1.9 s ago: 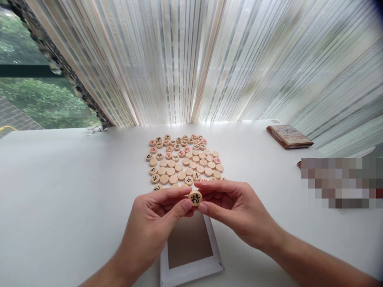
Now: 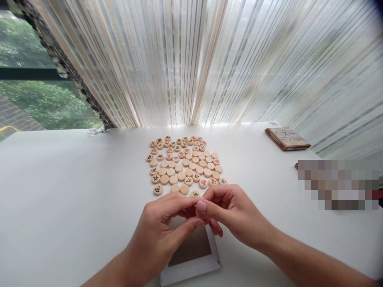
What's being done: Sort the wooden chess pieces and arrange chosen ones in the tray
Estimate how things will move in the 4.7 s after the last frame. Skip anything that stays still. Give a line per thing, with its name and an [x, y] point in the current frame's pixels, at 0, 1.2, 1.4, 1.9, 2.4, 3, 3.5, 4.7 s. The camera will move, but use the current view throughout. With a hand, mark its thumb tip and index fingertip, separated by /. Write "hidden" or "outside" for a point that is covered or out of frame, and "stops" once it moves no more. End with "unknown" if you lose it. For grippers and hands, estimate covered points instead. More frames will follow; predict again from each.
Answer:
round wooden chess piece with black 将 character: [199, 209] [202, 210] [201, 210] [199, 209] [196, 206] [194, 203] [167, 216] [164, 217]
left hand: [202, 217]/[209, 204] [206, 222]/[211, 195] [204, 220]/[210, 194] [200, 216]/[204, 201] [185, 208]/[195, 209] [172, 194]/[182, 189] [156, 187]/[161, 186] [159, 191]/[164, 190]
right hand: [194, 211]/[204, 218] [193, 221]/[205, 215] [196, 222]/[203, 216] [200, 207]/[201, 212] [194, 221]/[189, 203] [192, 213]/[192, 202] [167, 222]/[166, 216] [168, 218]/[168, 216]

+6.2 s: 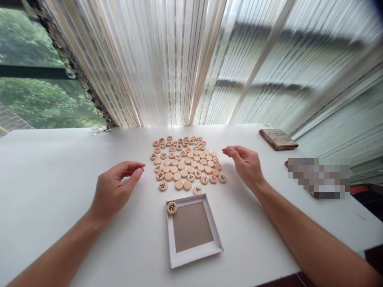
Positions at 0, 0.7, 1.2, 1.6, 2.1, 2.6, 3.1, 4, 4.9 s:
left hand: [143, 170]/[143, 168] [148, 174]/[148, 172] [152, 176]/[153, 174] [154, 177]/[155, 176] [156, 179]/[156, 179] stops
right hand: [227, 147]/[222, 153] [218, 156]/[214, 160] [213, 162]/[212, 165] [211, 165]/[211, 170] [211, 164]/[210, 171] [210, 164]/[210, 172] [210, 165]/[209, 172] [210, 166]/[209, 173] [206, 175]/[204, 177]

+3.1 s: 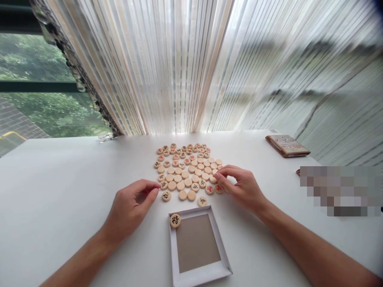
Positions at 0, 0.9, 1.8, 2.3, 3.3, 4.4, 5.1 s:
left hand: [159, 189]/[160, 190] [159, 190]/[161, 190] [160, 190]/[161, 190] [160, 191]/[161, 191] [160, 191]/[161, 191] [173, 163]/[175, 165] [178, 174]/[182, 175]
right hand: [215, 174]/[215, 182] [216, 176]/[214, 183] [211, 185]/[209, 187] [212, 183]/[209, 187] [213, 179]/[213, 185] [201, 163]/[199, 168] [196, 169]/[194, 172]

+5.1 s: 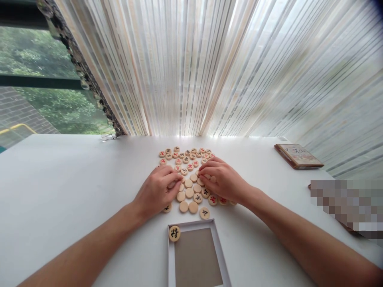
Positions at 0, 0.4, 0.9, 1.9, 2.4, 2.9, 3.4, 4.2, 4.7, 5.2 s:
round wooden chess piece with red 士 character: hidden hidden hidden hidden hidden hidden hidden [208, 151] [203, 150] [206, 161]
left hand: [180, 182]/[184, 182] [182, 180]/[189, 178] [183, 180]/[188, 177] [182, 180]/[185, 181] [170, 171]/[175, 171] [174, 176]/[174, 173] [173, 175]/[173, 173] [176, 181]/[176, 187] [172, 176]/[174, 179] [173, 175]/[177, 173]
right hand: [200, 176]/[197, 179] [199, 175]/[194, 175] [199, 175]/[193, 173] [201, 175]/[195, 179] [209, 162]/[205, 164] [205, 170]/[207, 171] [207, 169]/[206, 174] [220, 153]/[218, 157] [199, 147]/[199, 143] [201, 158]/[203, 157]

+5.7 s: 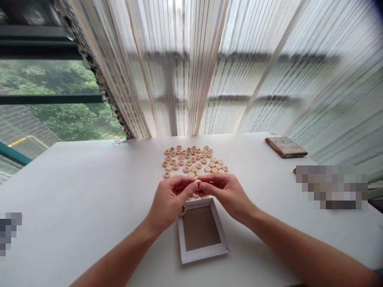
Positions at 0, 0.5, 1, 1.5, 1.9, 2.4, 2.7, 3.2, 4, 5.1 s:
round wooden chess piece with red 士 character: [198, 186] [201, 193] [202, 191] [201, 193] [201, 192] [203, 193] [206, 194] [202, 192] stops
left hand: [198, 183]/[201, 184] [200, 198]/[205, 193] [201, 197]/[202, 186] [200, 198]/[202, 193] [200, 195]/[203, 190] [203, 197]/[203, 188] [205, 202]/[207, 192] [203, 199]/[203, 190] [204, 200]/[204, 190] [201, 194]/[201, 186]
right hand: [199, 187]/[196, 181] [202, 198]/[203, 193] [202, 199]/[200, 185] [201, 201]/[200, 190] [203, 195]/[200, 187] [201, 207]/[201, 189] [202, 206]/[205, 193] [202, 196]/[200, 189] [201, 200]/[200, 189] [201, 202]/[199, 186]

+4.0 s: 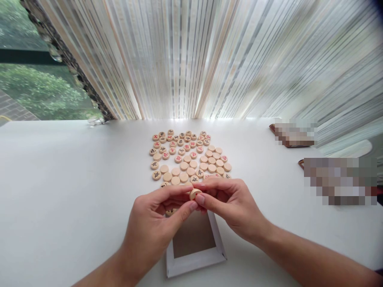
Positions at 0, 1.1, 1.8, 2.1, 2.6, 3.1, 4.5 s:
round wooden chess piece with red 士 character: [196, 195] [193, 194] [200, 200] [199, 200] [201, 200] [197, 200] [184, 212]
left hand: [198, 203]/[198, 189] [195, 197]/[194, 185] [200, 210]/[207, 195] [198, 209]/[207, 192] [198, 207]/[206, 189] [194, 206]/[199, 193] [173, 180]/[177, 181]
right hand: [194, 205]/[193, 190] [194, 205]/[192, 185] [191, 212]/[193, 209] [196, 200]/[193, 214] [193, 213]/[190, 207] [196, 201]/[183, 206] [185, 216]/[185, 214]

